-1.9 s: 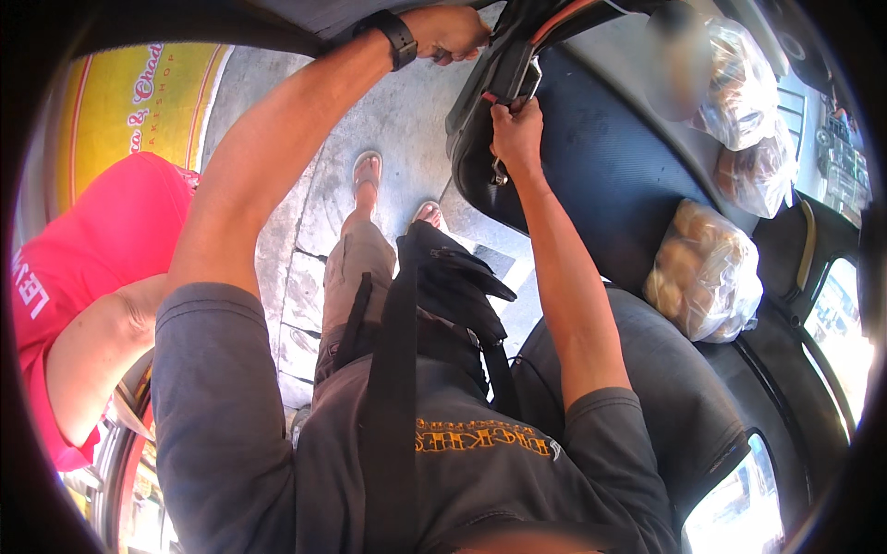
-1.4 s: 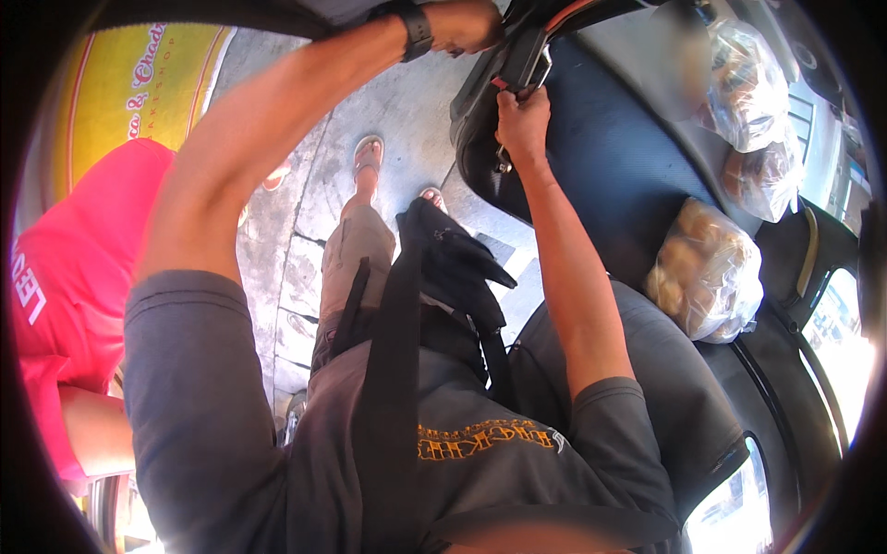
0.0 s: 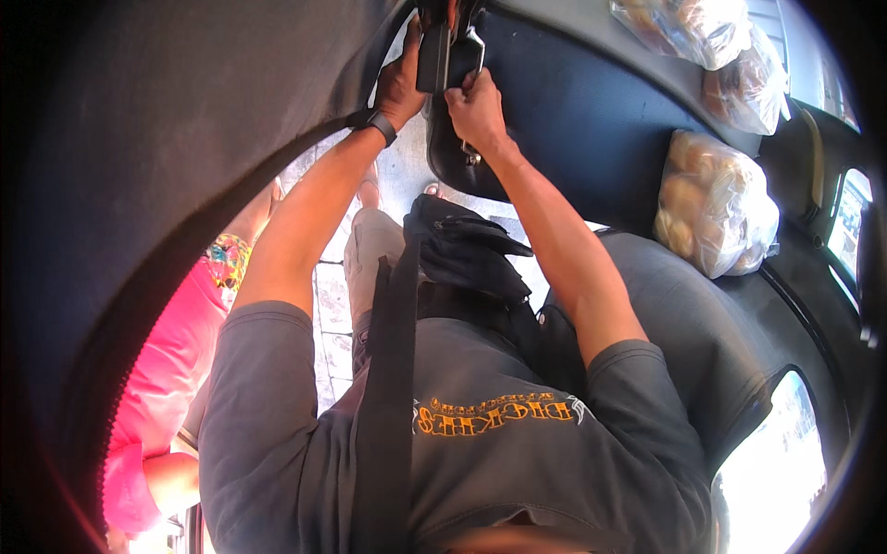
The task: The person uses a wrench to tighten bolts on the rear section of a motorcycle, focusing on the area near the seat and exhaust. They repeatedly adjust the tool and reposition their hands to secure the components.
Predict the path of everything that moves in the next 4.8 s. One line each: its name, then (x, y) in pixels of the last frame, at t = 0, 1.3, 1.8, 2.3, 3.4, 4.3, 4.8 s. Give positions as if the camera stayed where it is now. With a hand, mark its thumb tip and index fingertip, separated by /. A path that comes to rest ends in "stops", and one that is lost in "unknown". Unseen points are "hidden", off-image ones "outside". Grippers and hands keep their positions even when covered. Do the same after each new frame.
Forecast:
offset double-ended ring wrench: (475, 91) (489, 95) (490, 97) (483, 106) (487, 107) (476, 105) (472, 113)
left hand: (428, 70)/(409, 28) (398, 4)/outside outside (387, 20)/(399, 15) (415, 47)/(415, 60) (440, 53)/(439, 57) (438, 59)/(433, 56)
right hand: (453, 88)/(467, 85) (468, 84)/(480, 86) (471, 88)/(482, 87) (466, 86)/(476, 90) (473, 80)/(484, 87) (456, 78)/(469, 79) (455, 82)/(467, 82)

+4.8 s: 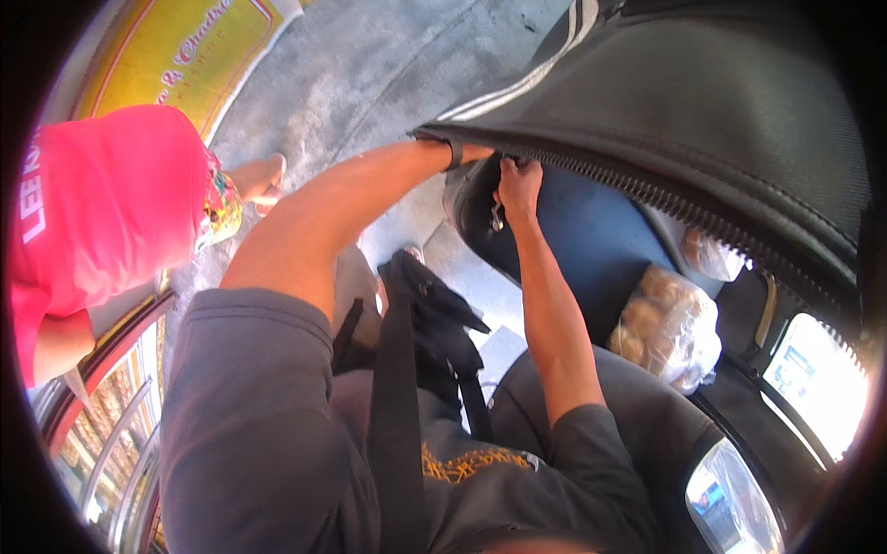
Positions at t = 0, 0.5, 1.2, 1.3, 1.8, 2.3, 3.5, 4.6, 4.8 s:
offset double-ended ring wrench: (504, 191) (506, 199) (511, 188) (508, 197) (516, 180) (516, 174) (510, 172) (509, 177) (512, 179)
combination wrench with one open end: hidden hidden hidden hidden hidden (507, 74) hidden (572, 67) (568, 68)
left hand: (501, 136)/(498, 132) (494, 141)/(492, 132) (494, 133)/(493, 122) (492, 136)/(492, 125) (491, 109)/(497, 93) (546, 44)/(563, 37) (562, 43)/(567, 68) (576, 49)/(575, 80) (567, 47)/(570, 79)
right hand: (504, 160)/(514, 165) (506, 161)/(510, 169) (509, 159)/(514, 162) (508, 162)/(510, 163) (508, 158)/(517, 165) (505, 157)/(513, 162) (495, 167)/(505, 169) (488, 176)/(499, 180) (489, 177)/(502, 180)

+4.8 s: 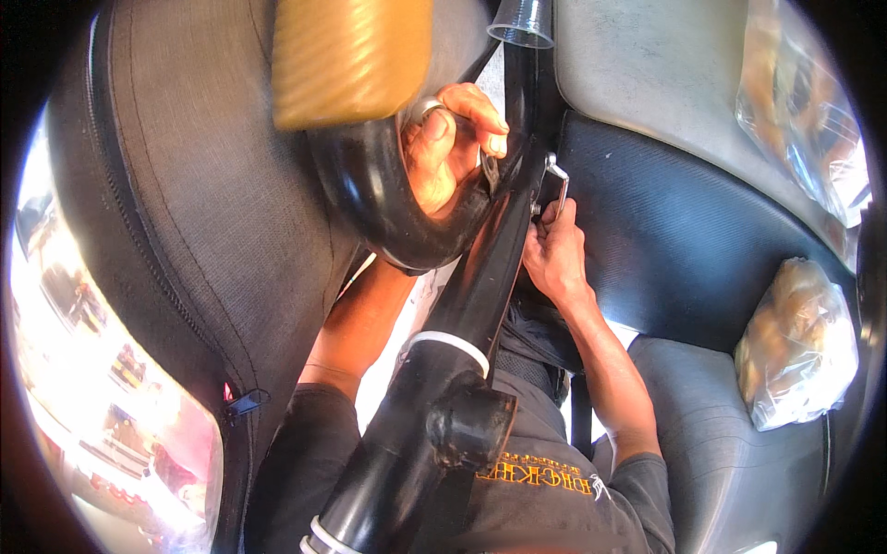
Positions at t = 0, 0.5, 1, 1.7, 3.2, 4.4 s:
combination wrench with one open end: (464, 136) (468, 140) (468, 138) (465, 142) (424, 216) (470, 198)
left hand: (423, 116)/(494, 129) (438, 118)/(487, 141) (437, 110)/(487, 132) (438, 104)/(483, 143) (423, 194)/(451, 165) (458, 199)/(448, 148)
right hand: (531, 222)/(549, 218) (532, 221)/(549, 218) (526, 216)/(547, 219) (527, 220)/(547, 211) (544, 172)/(551, 178) (561, 195)/(564, 197)

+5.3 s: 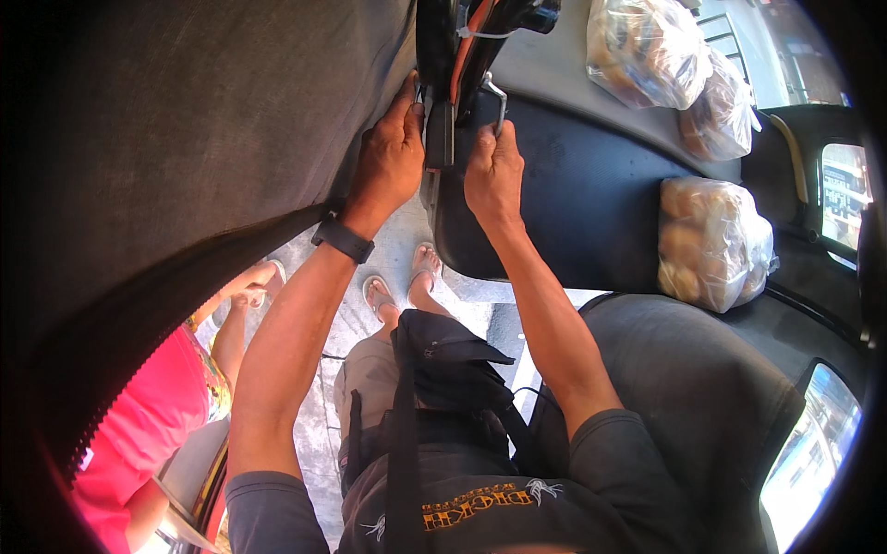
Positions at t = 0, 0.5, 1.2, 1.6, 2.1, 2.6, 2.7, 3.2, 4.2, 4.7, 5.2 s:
offset double-ended ring wrench: (495, 141) (495, 142) (500, 175) (493, 167) (495, 146) (494, 157) (492, 171) (494, 219) (463, 242) (371, 227) (360, 204)
combination wrench with one open end: (419, 111) (421, 114) (422, 121) (415, 118) (412, 117) (411, 117) (410, 116) (398, 232) (429, 244) (471, 130) (505, 139)
left hand: (417, 108)/(412, 78) (421, 108)/(415, 75) (421, 107)/(415, 77) (418, 107)/(414, 79) (416, 109)/(412, 80) (414, 108)/(412, 81) (414, 108)/(412, 80) (377, 212)/(407, 200) (420, 231)/(427, 212) (376, 196)/(372, 165) (362, 172)/(360, 141)
right hand: (486, 130)/(484, 138) (483, 131)/(489, 138) (483, 139)/(480, 167) (475, 142)/(485, 153) (477, 150)/(495, 147) (477, 153)/(491, 154) (475, 156)/(488, 161) (490, 245)/(489, 210) (470, 250)/(474, 228) (458, 144)/(468, 131) (499, 128)/(486, 146)

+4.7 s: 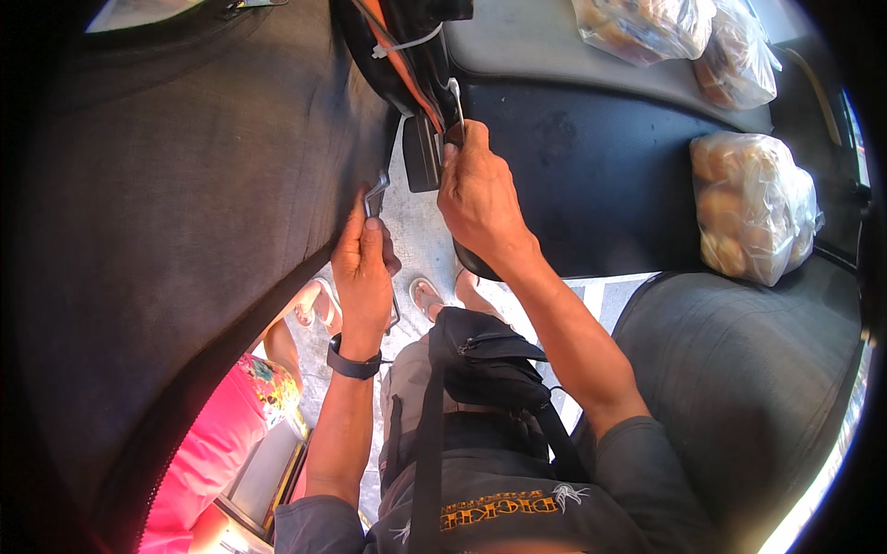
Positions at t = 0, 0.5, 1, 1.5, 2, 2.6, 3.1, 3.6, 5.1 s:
offset double-ended ring wrench: (380, 252) (365, 231) (377, 234) (360, 218) (366, 209) (365, 209) (376, 236) (528, 199) (475, 123)
combination wrench with one open end: (462, 132) (503, 131) (462, 126) (524, 111) (489, 135) (471, 153) (539, 201) (548, 194) (498, 136)
left hand: (377, 221)/(370, 188) (359, 200)/(352, 167) (368, 196)/(361, 164) (348, 180)/(349, 158) (349, 175)/(353, 156) (349, 176)/(356, 158) (396, 252)/(392, 244) (531, 303)/(548, 286) (375, 134)/(378, 94)
right hand: (450, 150)/(459, 133) (492, 122)/(485, 142) (453, 160)/(464, 147) (517, 100)/(513, 111) (509, 180)/(495, 153) (489, 170)/(463, 153) (533, 206)/(516, 218) (522, 193)/(496, 199) (471, 131)/(476, 94)

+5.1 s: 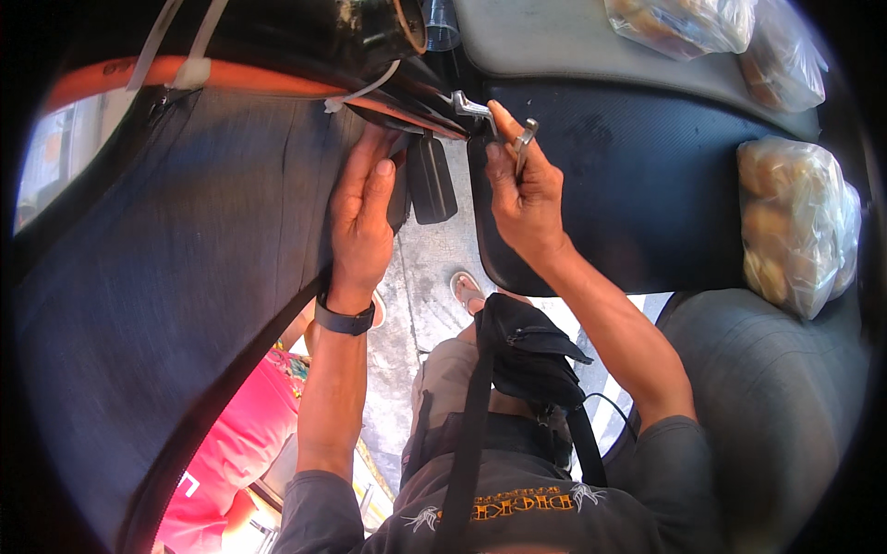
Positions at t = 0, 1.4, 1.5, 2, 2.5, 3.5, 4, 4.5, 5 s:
offset double-ended ring wrench: (495, 141) (490, 322) (501, 321) (551, 304) (574, 223) (621, 208) (583, 190) (508, 155) (502, 185)
combination wrench with one open end: (521, 155) (477, 268) (468, 296) (459, 294) (429, 246) (410, 146) (413, 159) (406, 154) (405, 156)
left hand: (385, 163)/(386, 116) (475, 282)/(474, 268) (469, 288)/(464, 272) (441, 301)/(438, 292) (423, 246)/(435, 209) (405, 153)/(398, 114) stops
right hand: (492, 150)/(494, 108) (471, 284)/(470, 286) (482, 299)/(483, 303) (532, 270)/(512, 276) (548, 199)/(546, 206) (595, 182)/(605, 186) (572, 166)/(572, 170) (492, 143)/(505, 137) (481, 151)/(500, 143)

